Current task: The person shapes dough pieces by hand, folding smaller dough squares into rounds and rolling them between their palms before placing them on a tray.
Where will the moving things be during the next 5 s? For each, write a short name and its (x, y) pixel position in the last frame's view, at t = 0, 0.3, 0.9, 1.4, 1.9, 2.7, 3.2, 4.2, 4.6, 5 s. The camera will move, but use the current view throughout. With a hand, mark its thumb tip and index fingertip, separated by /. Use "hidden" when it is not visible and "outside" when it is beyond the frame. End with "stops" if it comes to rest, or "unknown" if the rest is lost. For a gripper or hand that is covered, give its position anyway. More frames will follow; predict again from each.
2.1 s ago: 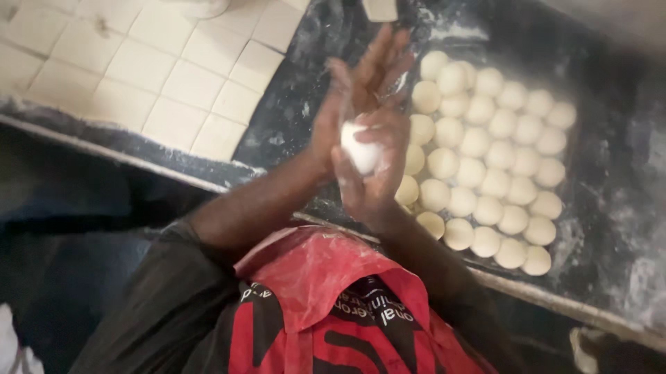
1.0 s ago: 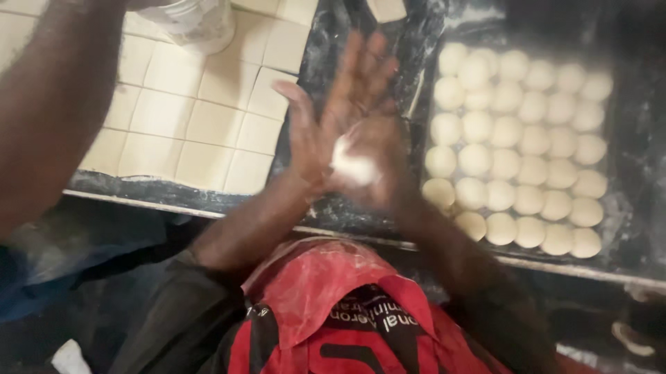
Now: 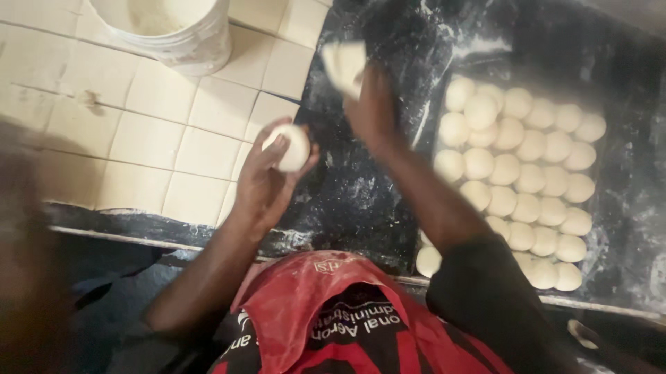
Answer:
round dough ball: (288, 148) (344, 130) (353, 125) (359, 148) (345, 178) (349, 179) (342, 165) (334, 170) (380, 168) (370, 176)
dough piece: (344, 65) (298, 150) (297, 159) stops
left hand: (284, 135)/(291, 119) (348, 120)/(344, 100) (335, 103)/(359, 105) (372, 136)/(377, 116) (317, 122)/(383, 96) (335, 116)/(385, 88) (337, 145)/(362, 141) (313, 137)/(346, 131) (324, 135)/(385, 130) (326, 125)/(395, 95)
right hand: (349, 94)/(362, 74) (323, 179)/(331, 156) (381, 158)/(386, 140) (385, 134)/(381, 124) (336, 174)/(362, 135) (325, 176)/(347, 151) (351, 173)/(356, 160) (325, 170)/(326, 156) (343, 186)/(365, 149) (348, 192)/(364, 161)

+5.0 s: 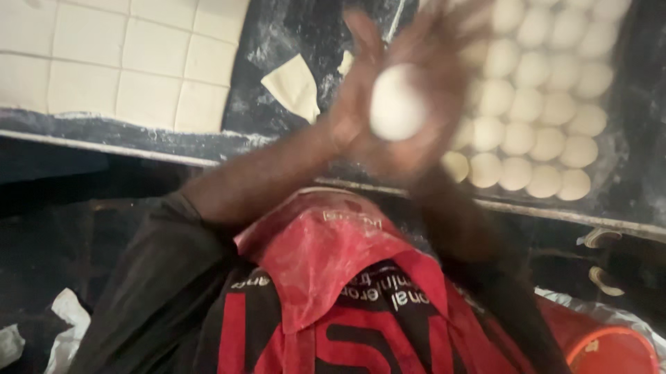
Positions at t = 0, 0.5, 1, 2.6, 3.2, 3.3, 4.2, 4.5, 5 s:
round dough ball: (396, 103) (398, 93) (523, 27) outside stops
dough piece: (292, 86) (292, 86) (292, 86) (306, 69) (305, 60) (299, 60) outside (368, 27) (339, 98)
left hand: (332, 28)/outside (362, 83)/(404, 57) (324, 32)/(357, 32) unknown
right hand: (358, 125)/(381, 83) (376, 125)/(392, 95) (463, 72)/(478, 53) (331, 102)/(331, 61) (320, 90)/(316, 46) (318, 85)/(308, 51) (401, 33)/(367, 13) (399, 36)/(390, 5) (350, 93)/(344, 83)

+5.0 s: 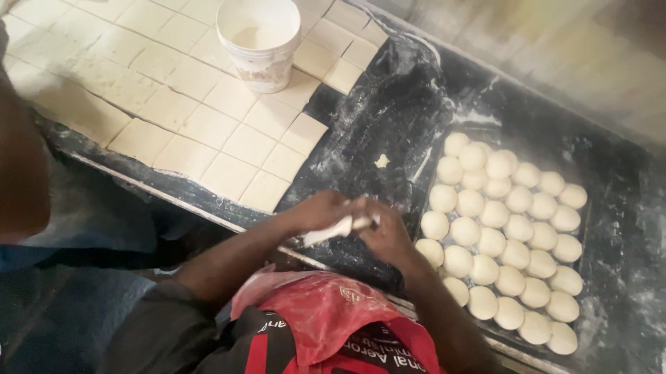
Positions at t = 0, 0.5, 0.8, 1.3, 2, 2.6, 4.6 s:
dough piece: (352, 223) (292, 171) (373, 174) (385, 189) (406, 191) (406, 206) (508, 152)
dough piece: (342, 76) (342, 76) (342, 76) (342, 76) (342, 76) (342, 76) (331, 130)
small dough scrap: (382, 161) (382, 161) (382, 161) (382, 161) (382, 161) (382, 161) (338, 199)
left hand: (359, 207)/(350, 224) (275, 138)/(290, 153) (370, 177)/(361, 170) (381, 154)/(406, 135) (348, 139)/(424, 134) (347, 142)/(421, 135) (311, 115)/(323, 116)
right hand: (355, 227)/(352, 219) (386, 202)/(386, 188) (380, 180)/(360, 169) (403, 173)/(405, 157) (376, 191)/(397, 168) (349, 217)/(378, 193) (340, 218)/(334, 210)

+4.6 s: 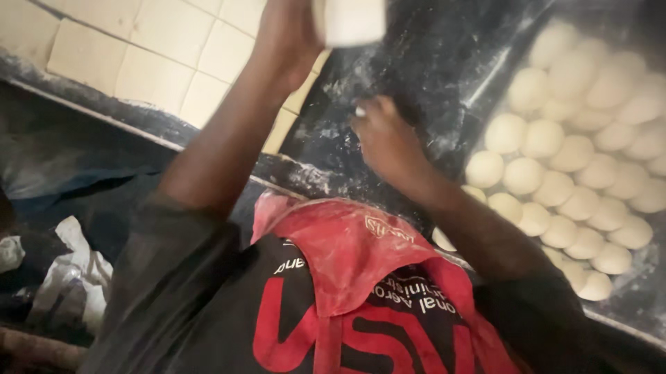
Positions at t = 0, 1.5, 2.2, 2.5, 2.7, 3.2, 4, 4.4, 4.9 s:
dough piece: (352, 21) (477, 147) (421, 76) (408, 81) (406, 68) (454, 95) (432, 136) (442, 127) (495, 109)
left hand: outside outside (405, 51)/(406, 49) (394, 37)/(408, 59) (398, 18)/(403, 44) (471, 93)/(467, 66) (424, 30)/outside (382, 43)/outside (431, 40)/(538, 11)
right hand: (361, 134)/(354, 123) (493, 159)/(499, 143) (418, 88)/(424, 70) (409, 90)/(421, 70) (418, 72)/(428, 53) (484, 84)/(464, 81) (407, 137)/(412, 115) (397, 147)/(410, 122) (434, 104)/(463, 71)

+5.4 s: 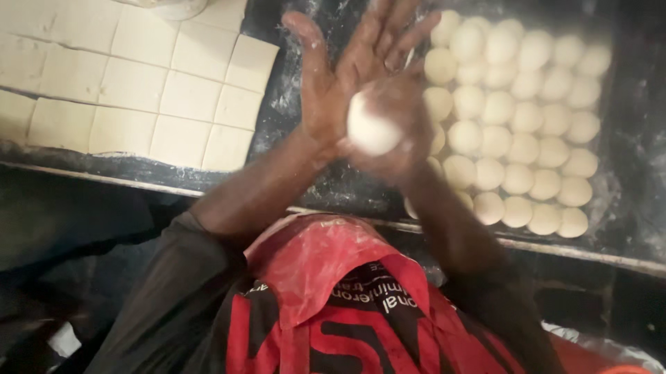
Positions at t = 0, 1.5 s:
dough piece: (373, 125) (273, 141)
left hand: (299, 35)/outside (258, 109)/(281, 111)
right hand: (330, 145)/(349, 107) (347, 15)/(348, 13)

